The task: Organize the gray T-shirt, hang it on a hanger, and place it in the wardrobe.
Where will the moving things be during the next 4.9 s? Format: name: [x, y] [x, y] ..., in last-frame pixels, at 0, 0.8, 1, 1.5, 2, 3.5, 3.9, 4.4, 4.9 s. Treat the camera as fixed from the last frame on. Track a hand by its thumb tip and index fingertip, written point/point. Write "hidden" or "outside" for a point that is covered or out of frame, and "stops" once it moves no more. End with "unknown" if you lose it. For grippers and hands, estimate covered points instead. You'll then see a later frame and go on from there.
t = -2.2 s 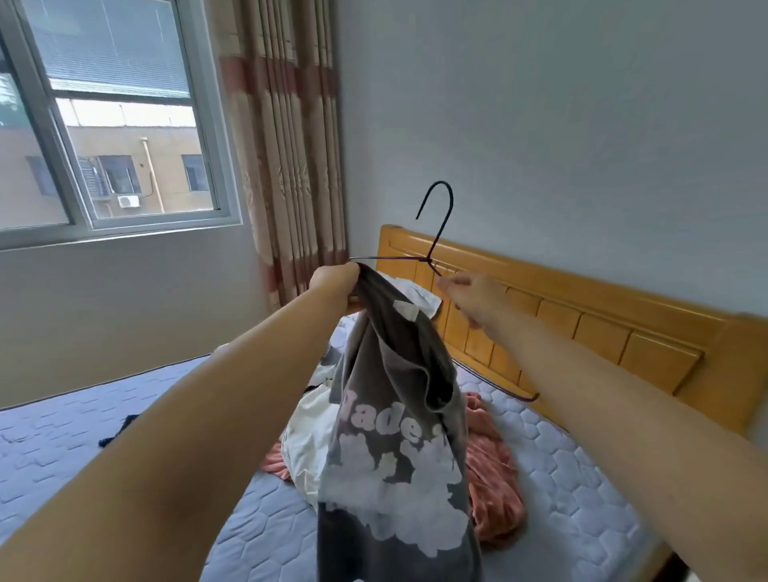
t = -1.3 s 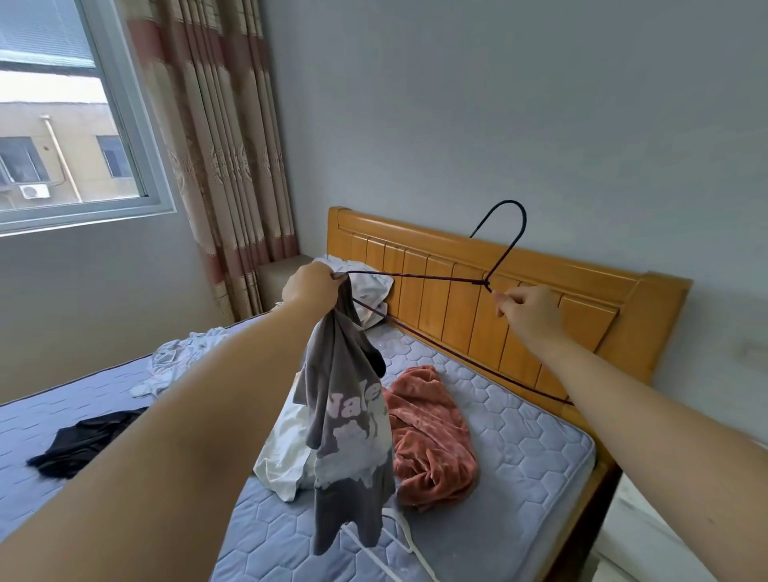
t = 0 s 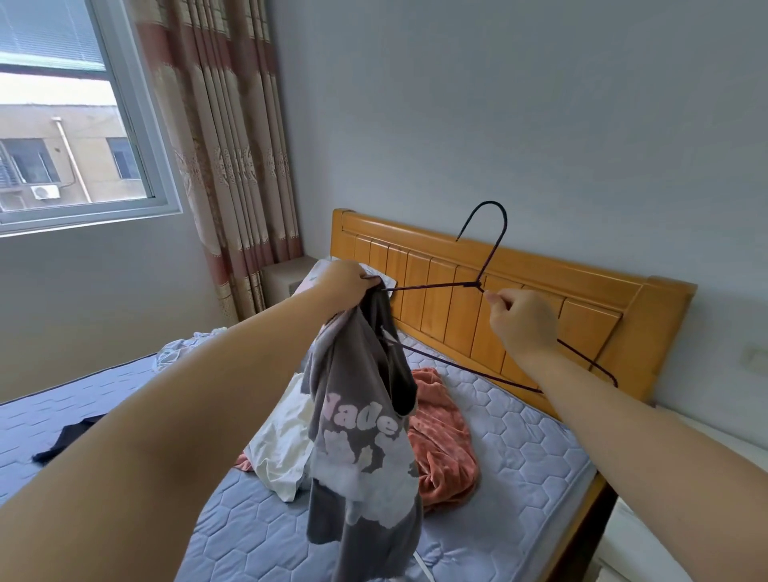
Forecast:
gray printed T-shirt: [364, 438] [386, 425] [386, 434] [387, 436] [394, 434] [365, 416] [381, 443] [392, 435] [392, 433]
black wire hanger: [470, 317] [473, 301] [478, 312] [490, 322] [498, 325] [429, 267] [400, 314] [365, 332] [386, 352]
left hand: [377, 273]/[356, 298] [405, 267]/[405, 277] [406, 278]/[407, 290] [330, 354]/[328, 347] [289, 307]/[311, 304] [363, 278]/[362, 291] [334, 313]/[322, 319] [304, 336]/[301, 342] [308, 340]/[318, 346]
right hand: [492, 291]/[499, 322] [436, 272]/[434, 254] [423, 273]/[419, 274] [447, 290]/[444, 310] [458, 302]/[451, 313] [391, 392]/[384, 381] [468, 375]/[469, 380] [478, 347]/[479, 348] [473, 321]/[468, 327]

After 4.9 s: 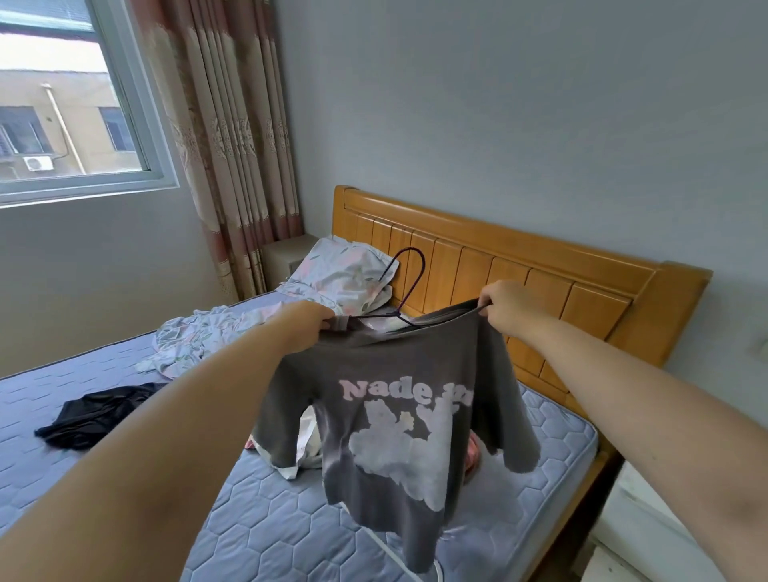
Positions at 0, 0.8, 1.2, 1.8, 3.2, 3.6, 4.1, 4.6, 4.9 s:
gray printed T-shirt: [400, 420] [416, 434] [439, 418] [439, 426] [423, 406] [439, 401] [463, 427] [561, 557] outside
black wire hanger: [394, 336] [413, 302] [421, 290] [449, 291] [428, 279] [438, 281] [481, 300] [651, 394] outside
left hand: [312, 322]/[323, 329] [320, 308]/[326, 313] [365, 282]/[364, 299] [378, 278]/[380, 291] [369, 263]/[372, 278] [381, 266]/[386, 280] [424, 288]/[421, 307] [561, 342]/[547, 365] outside
right hand: [486, 306]/[481, 312] [481, 286]/[486, 305] [487, 267]/[479, 282] [483, 265]/[471, 280] [508, 292]/[488, 278] [495, 276]/[491, 278] [552, 292]/[544, 296] [765, 423]/outside outside

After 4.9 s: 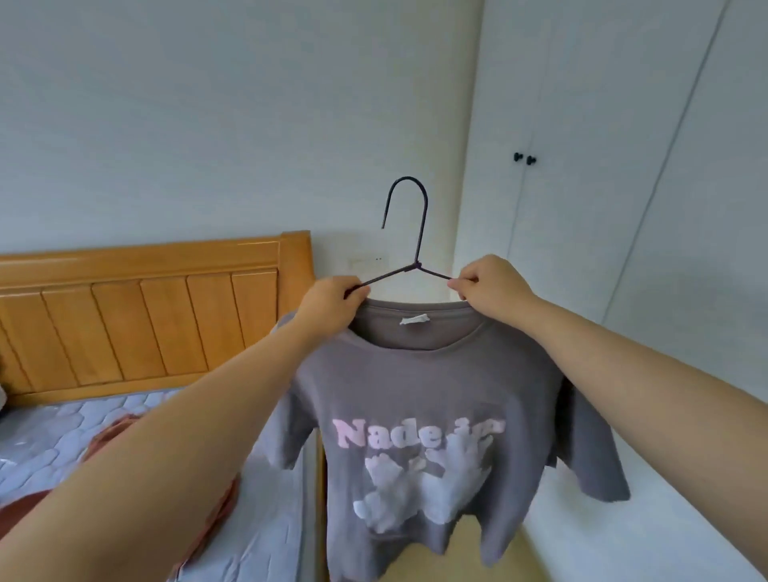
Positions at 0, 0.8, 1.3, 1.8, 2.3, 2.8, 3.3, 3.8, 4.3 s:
gray printed T-shirt: [420, 438] [600, 413] [702, 432] outside outside outside outside outside outside
black wire hanger: [415, 296] [654, 319] outside outside outside outside outside outside outside
left hand: [365, 285]/[360, 303] [620, 285]/[604, 298] outside/[749, 315] outside outside outside outside outside outside
right hand: [451, 280]/[472, 302] [685, 308]/[705, 330] outside outside outside outside outside outside outside

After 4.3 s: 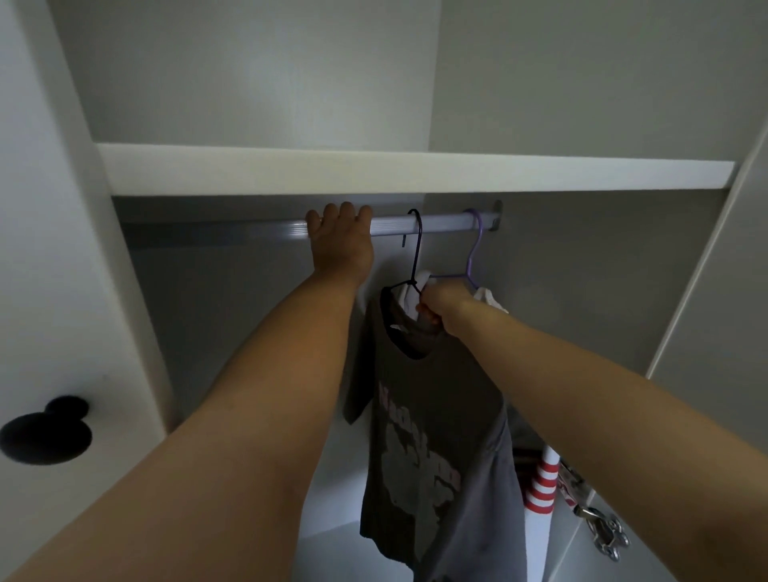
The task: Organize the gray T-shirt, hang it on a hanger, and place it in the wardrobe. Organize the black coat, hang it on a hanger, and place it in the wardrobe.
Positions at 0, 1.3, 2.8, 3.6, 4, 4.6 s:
gray printed T-shirt: [438, 444] [442, 466] hidden hidden hidden hidden
left hand: [354, 231]/[361, 208] [398, 333]/[401, 285] unknown
right hand: [422, 303]/[424, 297] [465, 389]/[470, 372] unknown

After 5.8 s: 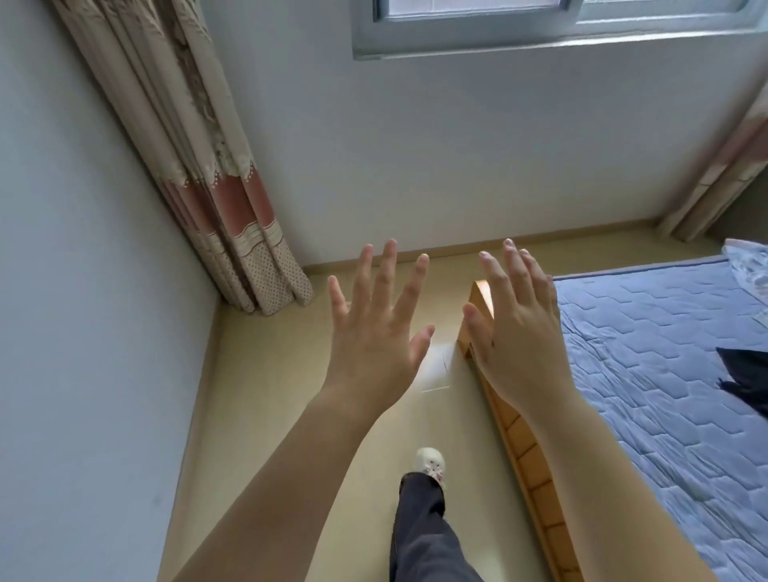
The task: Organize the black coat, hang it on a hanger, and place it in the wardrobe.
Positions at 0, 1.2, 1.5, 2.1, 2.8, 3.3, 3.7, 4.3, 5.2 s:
black coat: [746, 377] [746, 377] [746, 377] [746, 377] [746, 377] [746, 377] [746, 377] outside outside
left hand: [429, 325]/[417, 260] [504, 67]/[513, 42] [561, 75]/[573, 51] [683, 80]/[701, 61] outside outside outside outside outside
right hand: [472, 301]/[485, 257] [516, 58]/[536, 53] [574, 63]/[593, 61] [694, 74]/[716, 77] outside outside outside outside outside

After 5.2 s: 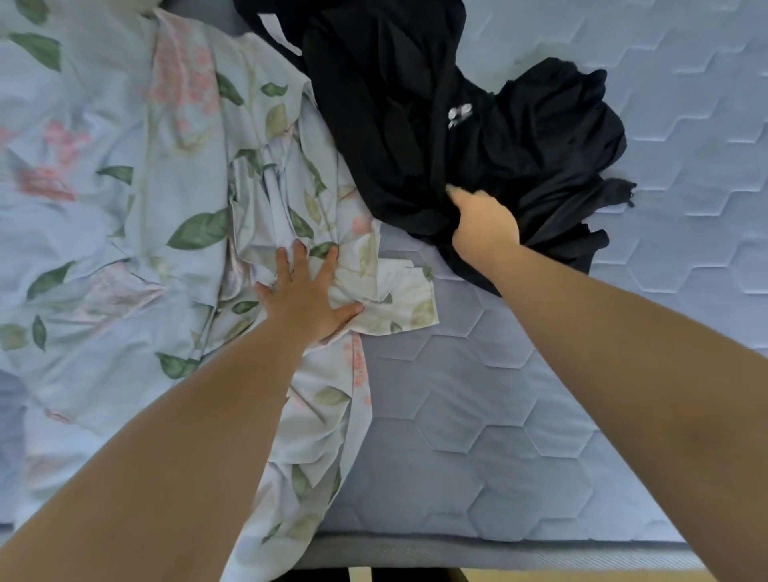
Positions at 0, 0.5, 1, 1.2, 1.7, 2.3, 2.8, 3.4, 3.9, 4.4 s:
black coat: [468, 150] [520, 297] [509, 289] [512, 333] [524, 349] [524, 363] [512, 364] [590, 478] hidden hidden
left hand: [362, 300]/[330, 243] [415, 334]/[410, 267] [431, 370]/[441, 305] [454, 354]/[434, 277] [519, 344]/[475, 272] [517, 396]/[484, 325] [516, 396]/[483, 319] [564, 482]/[541, 423] unknown
right hand: [465, 225]/[447, 179] [562, 411]/[568, 397] [504, 350]/[516, 265] [528, 394]/[529, 398] [597, 364]/[686, 317] [538, 354]/[590, 283] [511, 370]/[531, 322] [622, 483]/[631, 429] unknown

